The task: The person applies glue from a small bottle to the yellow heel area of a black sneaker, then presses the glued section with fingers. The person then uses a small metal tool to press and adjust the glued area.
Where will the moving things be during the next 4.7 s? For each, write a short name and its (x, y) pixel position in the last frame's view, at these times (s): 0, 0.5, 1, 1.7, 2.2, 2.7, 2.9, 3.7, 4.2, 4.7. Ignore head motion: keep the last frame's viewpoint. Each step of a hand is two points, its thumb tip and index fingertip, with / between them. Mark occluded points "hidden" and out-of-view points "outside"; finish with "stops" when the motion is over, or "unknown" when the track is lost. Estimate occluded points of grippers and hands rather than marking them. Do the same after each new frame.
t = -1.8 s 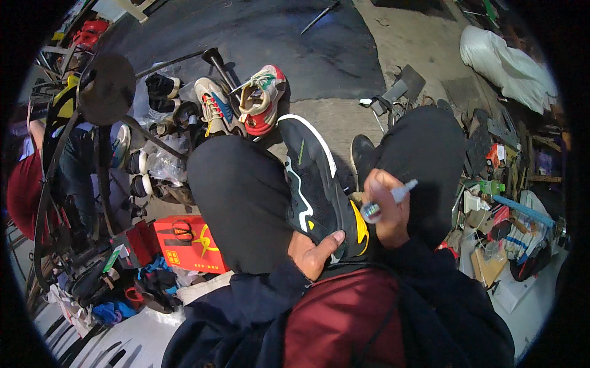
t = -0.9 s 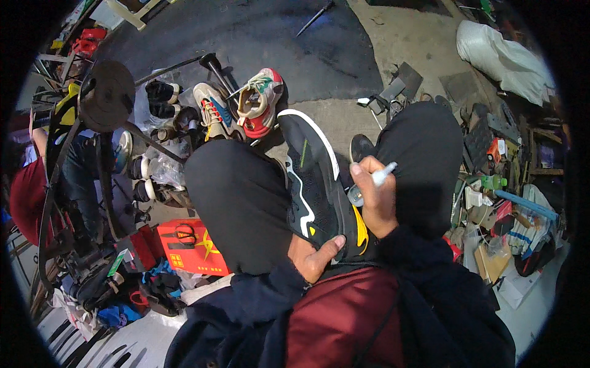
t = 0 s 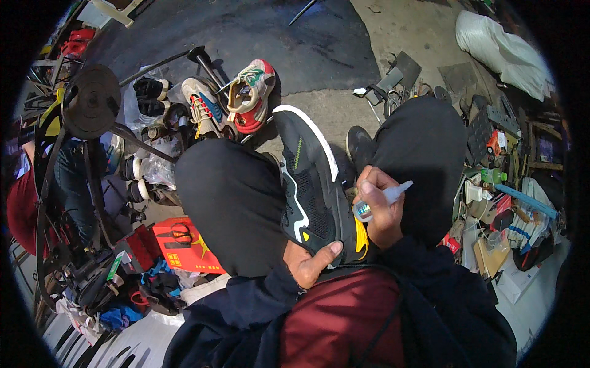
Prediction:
black sneaker with white and yellow trim: (315, 187) (310, 193) stops
small glue bottle: (381, 201) (367, 197) (363, 196) (359, 194) (358, 193) (358, 192) (359, 192) (350, 190) (359, 190) (368, 190)
left hand: (337, 249)/(334, 204) (334, 253)/(330, 211) (335, 247)/(328, 213) (333, 250)/(332, 214) (331, 254)/(328, 208) (331, 253)/(328, 206) (332, 252)/(329, 207) (325, 248)/(321, 210) (334, 249)/(330, 211) (335, 252)/(330, 207)
right hand: (365, 184)/(367, 200) (348, 189)/(356, 204) (342, 190)/(353, 203) (338, 189)/(349, 202) (337, 188)/(349, 202) (336, 188)/(349, 202) (337, 188)/(350, 202) (329, 190)/(338, 202) (337, 188)/(348, 201) (348, 182)/(356, 198)

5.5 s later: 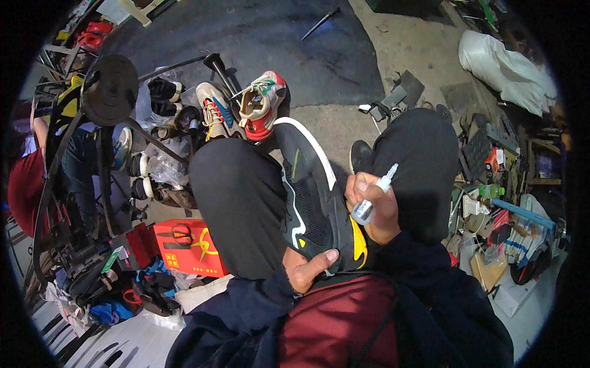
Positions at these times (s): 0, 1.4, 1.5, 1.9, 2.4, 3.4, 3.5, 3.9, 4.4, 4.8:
small glue bottle: (374, 195) (382, 225) (379, 223) (388, 222) (374, 219) (377, 205) (378, 218) (363, 183) (368, 205) (374, 236)
left hand: (333, 256)/(331, 213) (337, 239)/(341, 214) (338, 239)/(342, 214) (335, 235)/(338, 210) (336, 231)/(340, 211) (334, 238)/(333, 206) (335, 237)/(334, 207) (340, 243)/(339, 210) (337, 239)/(340, 213) (336, 231)/(339, 210)
right hand: (360, 185)/(363, 202) (355, 217)/(366, 221) (353, 216)/(364, 220) (368, 215)/(375, 221) (352, 212)/(361, 216) (354, 198)/(362, 208) (353, 211)/(363, 217) (341, 182)/(353, 193) (343, 203)/(356, 210) (348, 232)/(360, 233)

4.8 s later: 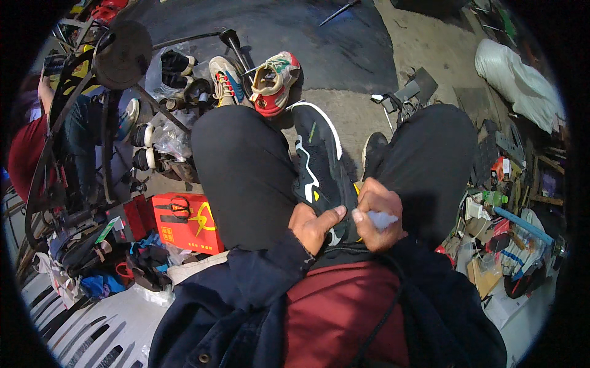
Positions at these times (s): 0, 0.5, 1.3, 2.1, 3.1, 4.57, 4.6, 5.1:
black sneaker with white and yellow trim: (324, 173) (324, 177) (326, 177) (324, 176) (324, 179) (319, 165) (318, 164) (332, 125)
small glue bottle: (379, 220) (400, 215) (392, 193) (387, 199) (381, 182) (386, 197) (388, 196) (435, 199)
left hand: (341, 212)/(345, 191) (333, 199)/(335, 180) (335, 200)/(338, 187) (336, 194)/(340, 189) (339, 193)/(343, 188) (342, 197)/(348, 182) (342, 197)/(347, 182) (365, 215)/(368, 174)
right hand: (353, 214)/(365, 216) (378, 206)/(382, 209) (371, 180)/(376, 192) (364, 190)/(374, 200) (360, 170)/(367, 179) (363, 187)/(371, 193) (364, 186)/(372, 191) (421, 182)/(410, 184)

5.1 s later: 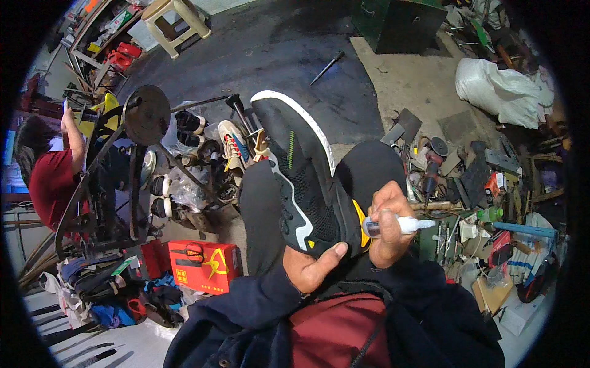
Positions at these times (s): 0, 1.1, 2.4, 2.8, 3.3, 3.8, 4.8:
black sneaker with white and yellow trim: (308, 180) (299, 176) (290, 193) (294, 189) (295, 185) (300, 180) (299, 176)
small glue bottle: (397, 225) (373, 199) (362, 207) (361, 203) (358, 194) (360, 189) (359, 186)
left hand: (340, 245)/(340, 214) (331, 239)/(332, 206) (317, 245)/(315, 216) (320, 242)/(319, 215) (323, 236)/(313, 203) (326, 228)/(321, 203) (326, 228)/(321, 201)
right hand: (381, 214)/(376, 217) (350, 190)/(354, 199) (336, 204)/(344, 207) (336, 203)/(344, 205) (334, 193)/(344, 195) (337, 186)/(346, 196) (335, 182)/(344, 194)

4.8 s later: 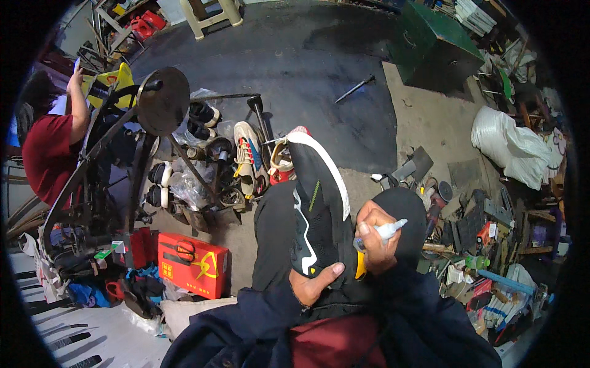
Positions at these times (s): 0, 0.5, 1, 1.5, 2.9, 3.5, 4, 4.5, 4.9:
small glue bottle: (381, 234) (382, 237) (388, 254) (385, 254) (384, 245) (388, 270) (379, 221) (383, 230) (386, 233)
left hand: (341, 266)/(339, 238) (339, 263)/(336, 228) (340, 260)/(336, 230) (341, 258)/(335, 222) (338, 253)/(333, 217) (342, 244)/(338, 209) (339, 253)/(332, 216) (330, 257)/(324, 217) (332, 256)/(326, 219)
right hand: (361, 227)/(364, 236) (362, 230)/(366, 237) (372, 243)/(371, 247) (362, 243)/(367, 246) (360, 236)/(364, 241) (360, 256)/(369, 252) (357, 209)/(362, 221) (364, 221)/(370, 230) (382, 217)/(369, 232)

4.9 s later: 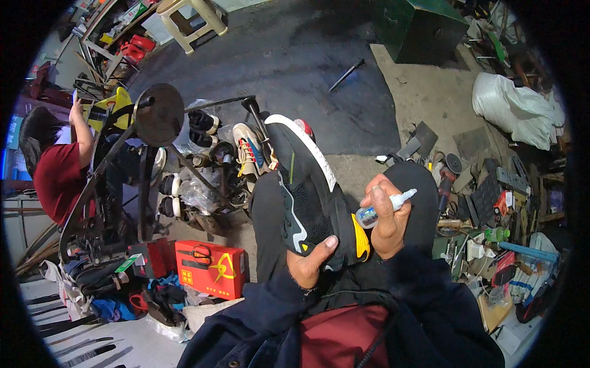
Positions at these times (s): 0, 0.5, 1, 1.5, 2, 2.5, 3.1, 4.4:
black sneaker with white and yellow trim: (312, 194) (315, 188) (313, 196) (315, 194) (323, 187) (325, 188) (326, 186) (331, 190)
small glue bottle: (384, 208) (373, 198) (371, 199) (379, 202) (377, 204) (390, 224) (386, 217) (392, 237)
left hand: (333, 239)/(323, 202) (337, 237)/(329, 201) (334, 241)/(330, 212) (333, 240)/(328, 216) (342, 236)/(334, 197) (345, 238)/(339, 203) (347, 232)/(338, 199) (350, 222)/(343, 192)
right hand: (377, 191)/(368, 209) (351, 193)/(358, 207) (346, 195)/(355, 206) (356, 199)/(362, 212) (353, 199)/(362, 208) (376, 204)/(378, 221) (372, 202)/(377, 218) (377, 218)/(379, 230)

